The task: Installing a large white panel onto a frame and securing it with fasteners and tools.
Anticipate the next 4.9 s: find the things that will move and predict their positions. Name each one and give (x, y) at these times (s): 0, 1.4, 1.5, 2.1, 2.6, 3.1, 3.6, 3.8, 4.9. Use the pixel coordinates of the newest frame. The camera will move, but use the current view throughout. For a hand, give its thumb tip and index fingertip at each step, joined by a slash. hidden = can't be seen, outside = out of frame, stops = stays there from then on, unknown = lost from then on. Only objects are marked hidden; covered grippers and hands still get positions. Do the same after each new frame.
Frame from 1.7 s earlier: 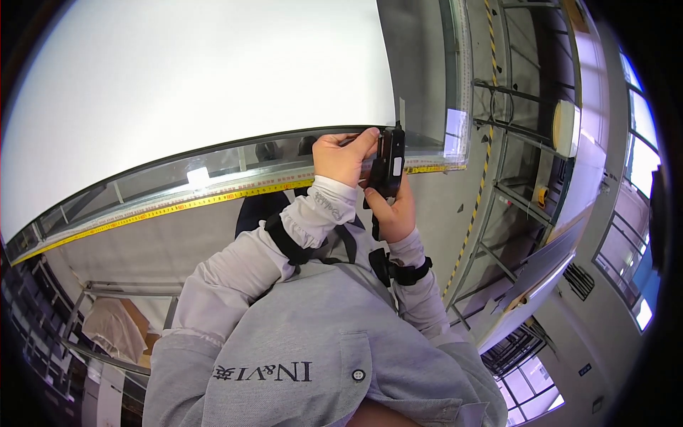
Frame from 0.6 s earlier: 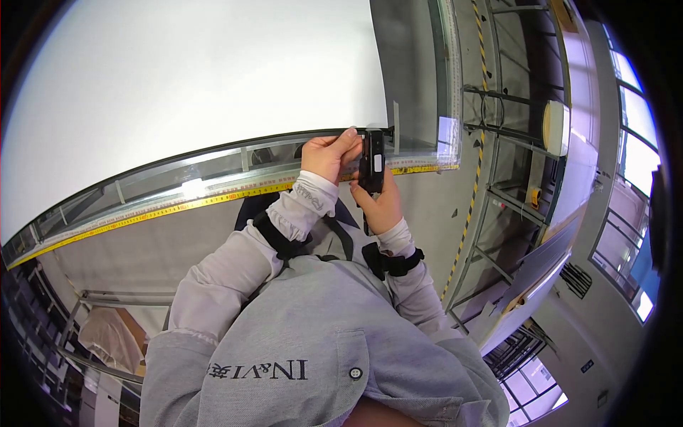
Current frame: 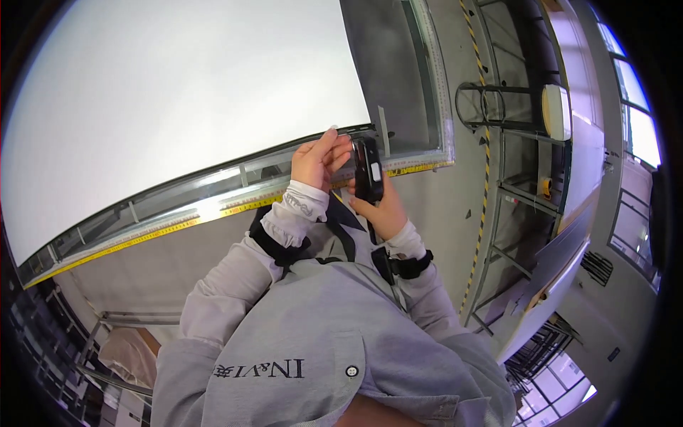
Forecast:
black plier stapler: (367, 174) (275, 181) (267, 181) (259, 171) (259, 174) (176, 197) (156, 205) (154, 203) (97, 227)
large white sheet with black edging: (187, 85) (125, 87) (121, 84) (117, 85) (115, 97) (90, 114) (74, 131) (73, 128) (47, 162)
left hand: (330, 135)/(340, 138) (234, 151)/(242, 151) (235, 151)/(241, 152) (230, 149)/(232, 154) (226, 148)/(231, 151) (121, 193)/(126, 190) (135, 180)/(137, 181) (136, 180)/(137, 180) (80, 210)/(85, 212)
right hand: (352, 202)/(363, 176) (264, 220)/(269, 203) (255, 211)/(261, 199) (249, 204)/(258, 190) (245, 199)/(253, 192) (175, 224)/(183, 210) (152, 226)/(159, 213) (150, 224)/(156, 211) (96, 248)/(102, 236)

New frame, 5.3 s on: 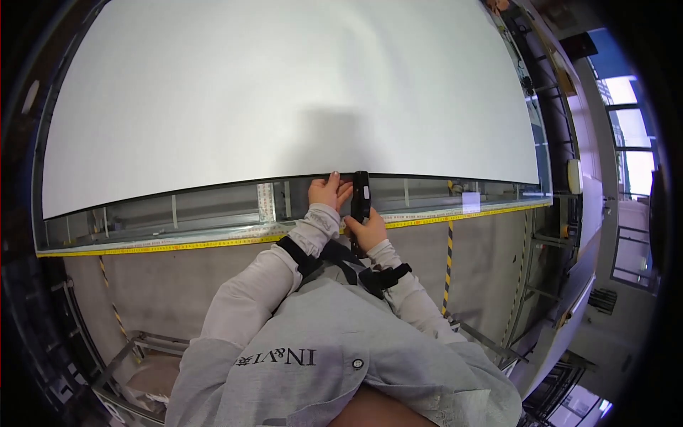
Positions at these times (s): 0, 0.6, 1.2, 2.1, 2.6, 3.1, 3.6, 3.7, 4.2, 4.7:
black plier stapler: (361, 201) (273, 208) (196, 214) (106, 222) (102, 225) (74, 233) (62, 229) stops
large white sheet with black edging: (293, 88) (234, 90) (202, 97) (142, 116) (140, 112) (110, 117) (104, 122) (104, 121) (111, 112) (114, 109)
left hand: (333, 172)/(336, 178) (194, 185)/(197, 189) (222, 183)/(223, 186) (127, 194)/(133, 198) (132, 191)/(138, 193) (80, 205)/(82, 206) (87, 204)/(89, 203) stops
right hand: (345, 221)/(353, 217) (287, 228)/(289, 221) (222, 228)/(233, 223) (138, 235)/(144, 227) (136, 232)/(144, 228) (110, 232)/(115, 230) (88, 236)/(95, 229) (89, 237)/(97, 229) (87, 235)/(94, 227) (86, 234)/(91, 227)

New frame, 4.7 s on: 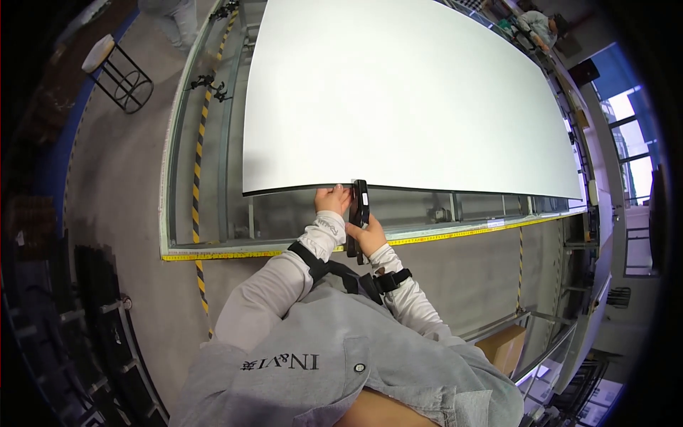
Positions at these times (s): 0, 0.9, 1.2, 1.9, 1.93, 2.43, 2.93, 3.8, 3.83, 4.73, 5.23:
black plier stapler: (359, 211) (380, 229) (307, 232) (228, 209) (224, 208) (171, 192) stops
short black strip: hidden hidden hidden (241, 101) (241, 101) (237, 117) (236, 187) (269, 184) (269, 183) (268, 198) (268, 180)
large white sheet with black edging: (400, 101) (404, 85) stops
left hand: (339, 185)/(336, 187) (332, 195)/(333, 196) (214, 189)/(216, 187) (239, 111)/(231, 103) (241, 109)/(233, 101) (235, 112)/(236, 112) (235, 169)/(237, 164) (262, 190)/(264, 174) (260, 189)/(263, 173) (262, 199)/(263, 198) (262, 181)/(264, 182)
right hand: (346, 227)/(351, 219) (376, 251)/(383, 223) (326, 243)/(319, 213) (195, 212)/(200, 199) (195, 210)/(201, 198) (256, 169)/(256, 165) (244, 182)/(245, 174) (279, 194)/(285, 166) (280, 197)/(288, 166) (280, 199)/(278, 202) (281, 200)/(274, 204)

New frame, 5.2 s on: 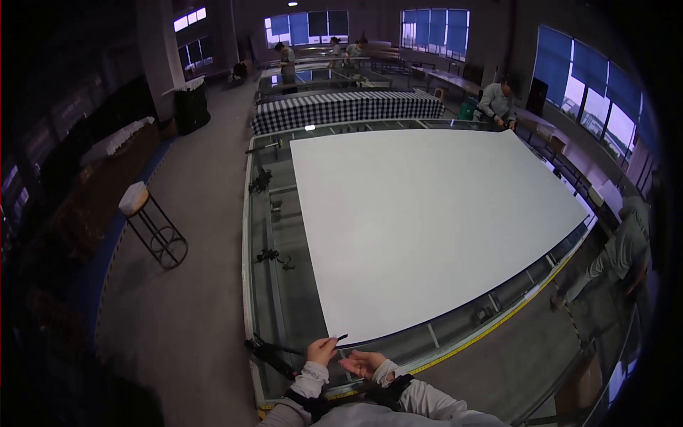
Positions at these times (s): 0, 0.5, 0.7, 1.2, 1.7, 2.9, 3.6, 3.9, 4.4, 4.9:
short black strip: (339, 338) (326, 345) (326, 334) (344, 341) (345, 343) (345, 347) stops
large white sheet with black edging: (435, 213) (428, 213) (431, 220) (427, 239) (427, 241) (427, 247) stops
left hand: (334, 340)/(334, 340) (314, 349)/(315, 347) (318, 339)/(322, 338) (336, 346)/(337, 342) (337, 347)/(335, 343) (338, 347)/(336, 350) (340, 350)/(339, 351) (339, 351)/(338, 351) (341, 351)/(338, 352) (333, 346)/(335, 350)
right hand: (354, 353)/(347, 357) (351, 342)/(348, 340) (360, 330)/(358, 332) (362, 337)/(362, 339) (360, 337)/(361, 339) (354, 348)/(352, 349) (352, 348)/(355, 352) (357, 345)/(358, 349) (352, 349)/(357, 351) (352, 350)/(359, 350)

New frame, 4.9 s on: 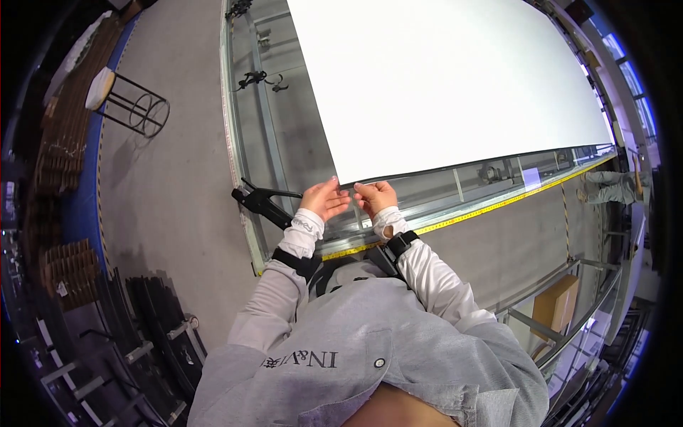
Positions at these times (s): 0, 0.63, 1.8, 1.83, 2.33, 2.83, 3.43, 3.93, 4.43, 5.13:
black plier stapler: (263, 204) (263, 204) (363, 156) (382, 163) (376, 215) (372, 209) (370, 211) (361, 215) stops
large white sheet with black edging: (448, 83) (440, 74) (445, 58) (438, 58) (443, 96) (439, 98) (439, 98) (438, 96) stops
left hand: (336, 181)/(338, 186) (352, 187)/(352, 189) (346, 186)/(345, 186) (352, 178)/(352, 181) (355, 185)/(356, 190) (358, 186)/(360, 192) (356, 188)/(356, 191) (352, 200)/(351, 189) (351, 200)/(351, 190) (345, 198)/(350, 186)
right hand: (357, 186)/(365, 187) (366, 196)/(366, 193) (371, 198)/(350, 172) (379, 197)/(367, 165) (370, 240)/(370, 228) (367, 233)/(368, 226) (362, 229)/(361, 225) (356, 236)/(359, 230) stops

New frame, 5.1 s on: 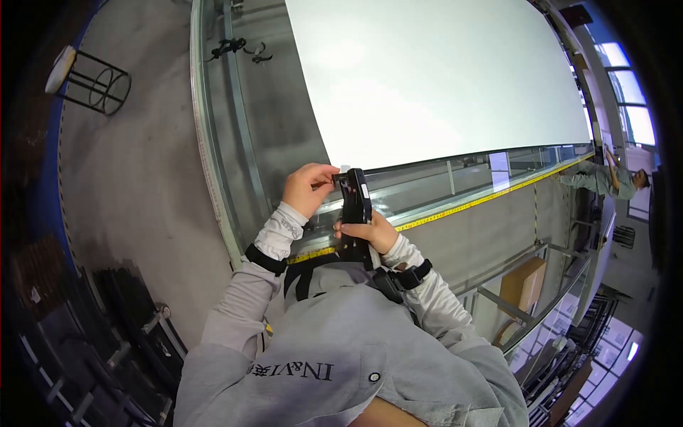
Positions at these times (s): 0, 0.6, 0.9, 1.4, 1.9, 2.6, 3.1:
black plier stapler: (355, 207) (415, 220) (392, 205) (279, 170) (250, 57) stops
short black strip: (337, 177) (371, 81) hidden hidden hidden hidden hidden
large white sheet with black edging: (438, 77) (456, 38) (456, 48) stops
left hand: (329, 185)/(335, 172) (357, 81)/(350, 68) (305, 158)/(306, 145) (272, 188)/(275, 176) (243, 77)/(231, 73) (206, 225)/(201, 218) (199, 267)/(198, 263)
right hand: (344, 229)/(342, 222) (394, 231)/(386, 216) (378, 206)/(372, 197) (288, 186)/(296, 173) (367, 236)/(366, 229) (347, 278)/(344, 274) (272, 296)/(270, 285)

